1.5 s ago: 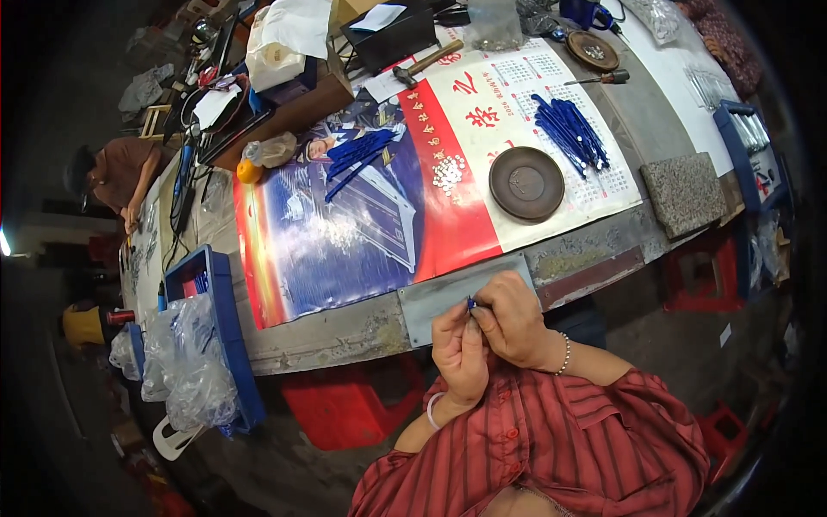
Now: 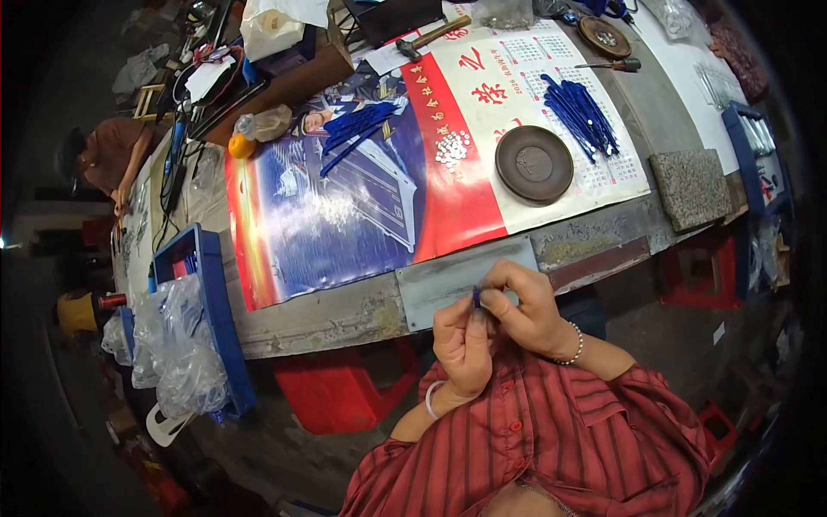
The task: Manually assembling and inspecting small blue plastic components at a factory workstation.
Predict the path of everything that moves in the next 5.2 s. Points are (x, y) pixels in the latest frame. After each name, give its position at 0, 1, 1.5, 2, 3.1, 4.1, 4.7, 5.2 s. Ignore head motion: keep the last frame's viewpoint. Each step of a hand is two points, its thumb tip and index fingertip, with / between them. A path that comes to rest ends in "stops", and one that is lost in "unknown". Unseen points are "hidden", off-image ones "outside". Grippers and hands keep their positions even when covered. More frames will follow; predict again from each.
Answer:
blue plastic eyeglass temple arm: (476, 300) (452, 319) (470, 303) hidden hidden hidden hidden hidden
blue plastic eyeglass temple arm: (348, 151) (348, 151) (348, 151) (348, 151) (353, 143) (403, 284) (441, 283) (449, 287)
left hand: (477, 321)/(468, 301) (443, 291)/(455, 265) (467, 279)/(476, 247) (467, 252)/(442, 203) (364, 155)/(359, 143) (411, 289)/(413, 273) (445, 292)/(445, 276) (452, 296)/(454, 283)
right hand: (482, 297)/(489, 293) (525, 260)/(512, 268) (522, 286)/(517, 271) (587, 212)/(588, 205) (636, 184)/(635, 176) (516, 153)/(514, 146) (522, 165)/(519, 154) (527, 167)/(524, 158)

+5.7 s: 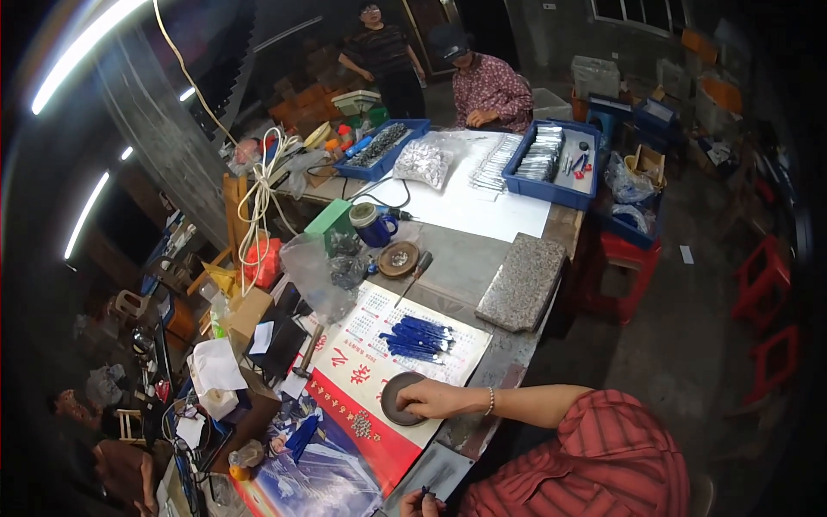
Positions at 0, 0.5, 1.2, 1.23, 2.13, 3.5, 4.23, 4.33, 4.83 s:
blue plastic eyeglass temple arm: (424, 495) (416, 496) outside outside hidden outside outside outside outside
left hand: (427, 497)/(425, 490) (441, 494)/(436, 488) (444, 513)/(436, 509) (445, 513)/(436, 508) (441, 507)/(429, 493) (409, 507)/(401, 496) outside outside outside
right hand: (410, 411)/(402, 408) (427, 457)/(420, 456) (440, 501)/(436, 499) (440, 501)/(436, 499) (451, 501)/(434, 499) (378, 429)/(376, 425) (376, 432)/(375, 428) (378, 432)/(377, 427) (379, 441)/(379, 440)

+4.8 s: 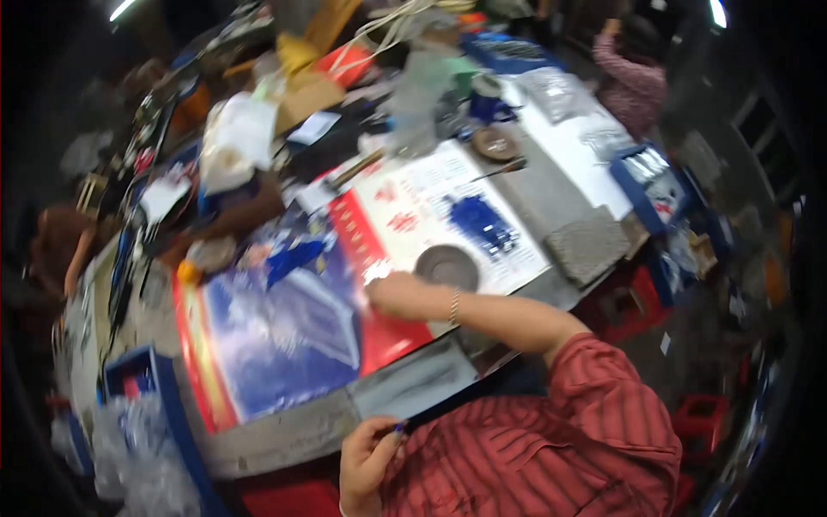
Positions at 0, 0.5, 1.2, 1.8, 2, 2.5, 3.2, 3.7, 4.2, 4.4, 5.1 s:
blue plastic eyeglass temple arm: (398, 429) (386, 404) (405, 385) (397, 384) (394, 382) (399, 378) (423, 377) stops
left hand: (395, 435)/(397, 423) (392, 410)/(396, 398) (409, 392)/(409, 375) (404, 390)/(402, 374) (401, 388)/(397, 376) (406, 382)/(405, 373) (422, 389)/(419, 368) (426, 391)/(416, 369) (424, 390)/(426, 377) (429, 390)/(426, 371) (426, 395)/(429, 379)
right hand: (383, 306)/(382, 305) (404, 353)/(393, 340) (438, 378)/(429, 368) (433, 381)/(424, 366) (427, 382)/(418, 367) (424, 380)/(415, 368) (444, 382)/(446, 372) (433, 382)/(436, 371) (436, 383)/(434, 378) (441, 377)/(439, 373) (426, 383)/(437, 379)

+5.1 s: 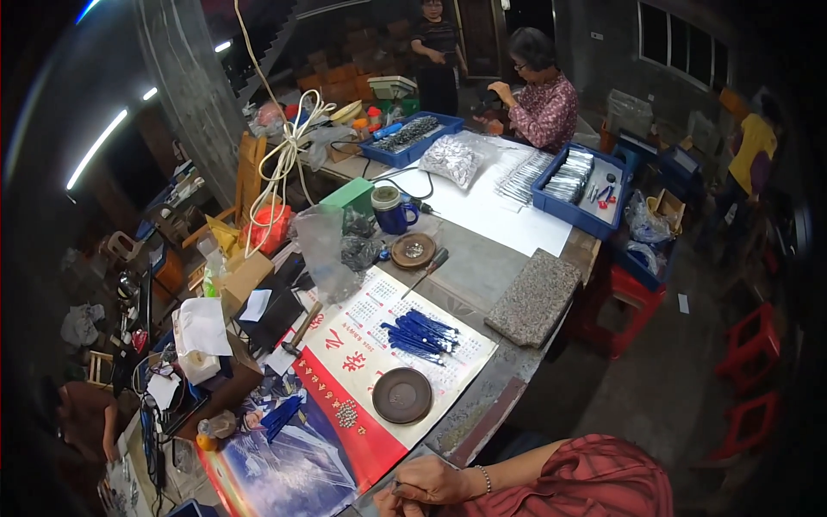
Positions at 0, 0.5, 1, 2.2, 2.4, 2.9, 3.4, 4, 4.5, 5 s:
blue plastic eyeglass temple arm: (394, 487) (395, 494) (399, 497) (395, 511) (403, 506) (400, 509) (430, 515) (398, 484) (376, 495) (385, 490)
left hand: (404, 499)/(399, 488) (399, 505)/(395, 491) (406, 504)/(394, 492) outside/(391, 512) (411, 514)/(396, 508) outside/(398, 515) (413, 500)/(414, 488) (404, 486)/(401, 476) (398, 482)/(403, 472) (408, 477)/(412, 466)
right hand: (395, 492)/(407, 486) (396, 505)/(405, 496) (392, 477)/(393, 440) (390, 507)/(398, 500) (398, 509)/(415, 500) (392, 508)/(413, 507) (414, 472)/(427, 467) (454, 430)/(459, 427) (450, 434)/(456, 429) (449, 437)/(455, 432)

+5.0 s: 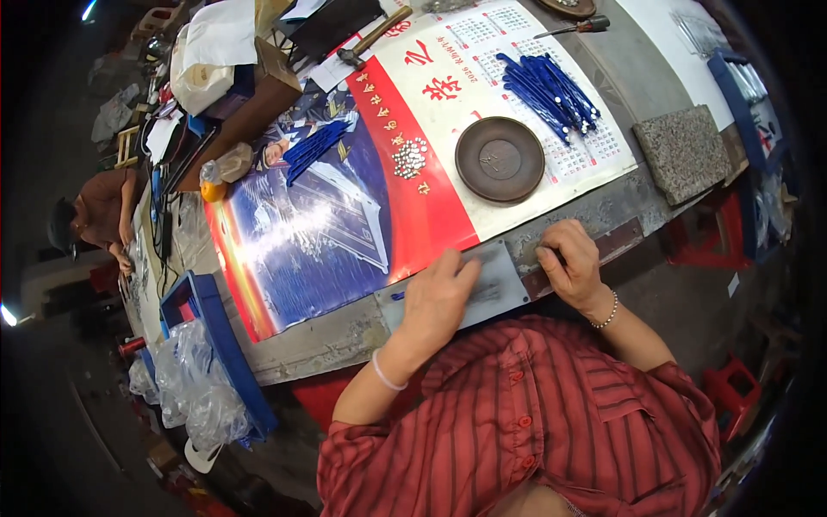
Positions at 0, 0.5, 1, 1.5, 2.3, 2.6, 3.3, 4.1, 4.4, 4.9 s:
blue plastic eyeglass temple arm: (426, 287) (442, 336) (443, 356) (449, 351) (438, 314) (436, 318) (445, 312) (450, 317) (442, 305) (603, 121)
left hand: (461, 279)/(473, 266) (437, 323)/(446, 298) (433, 328)/(450, 306) (438, 322)/(453, 301) (445, 334)/(428, 308) (446, 333)/(428, 310) (450, 334)/(435, 319) (452, 337)/(441, 320) (451, 321)/(434, 298) (534, 439)/(554, 356)
right hand: (541, 251)/(550, 249) (510, 292)/(519, 287) (483, 319)/(487, 309) (473, 325)/(478, 316) (432, 323)/(449, 314) (433, 315)/(444, 301) (439, 324)/(449, 310) (455, 317)/(459, 312) (453, 304)/(456, 295) (617, 128)/(619, 132)

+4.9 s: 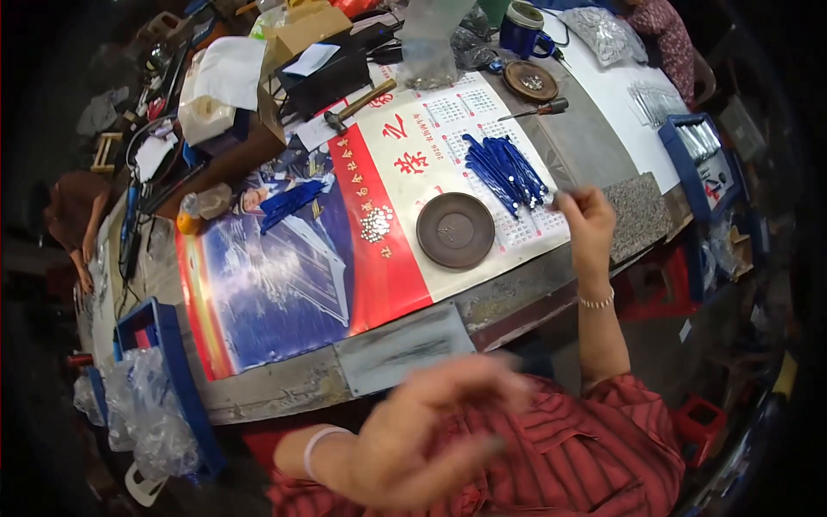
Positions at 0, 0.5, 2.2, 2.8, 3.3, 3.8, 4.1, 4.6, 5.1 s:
blue plastic eyeglass temple arm: (548, 194) (530, 166) hidden hidden hidden hidden hidden hidden hidden
blue plastic eyeglass temple arm: hidden hidden (339, 349) (392, 363) (392, 390) (386, 392) (385, 392) (386, 387) (393, 360)
left hand: (492, 440)/(500, 363) outside/(663, 454) (335, 351)/(330, 335) (401, 366)/(398, 352) (420, 398)/(418, 389) (415, 401)/(412, 391) (409, 403)/(408, 391) (416, 403)/(408, 395) (393, 368)/(392, 353)
right hand: (559, 199)/(561, 202) (543, 174)/(550, 176) (462, 223)/(462, 215) (472, 253)/(481, 243) (434, 382)/(429, 374) (424, 390)/(422, 379) (421, 392)/(418, 379) (440, 408)/(430, 401) (416, 328)/(407, 314)

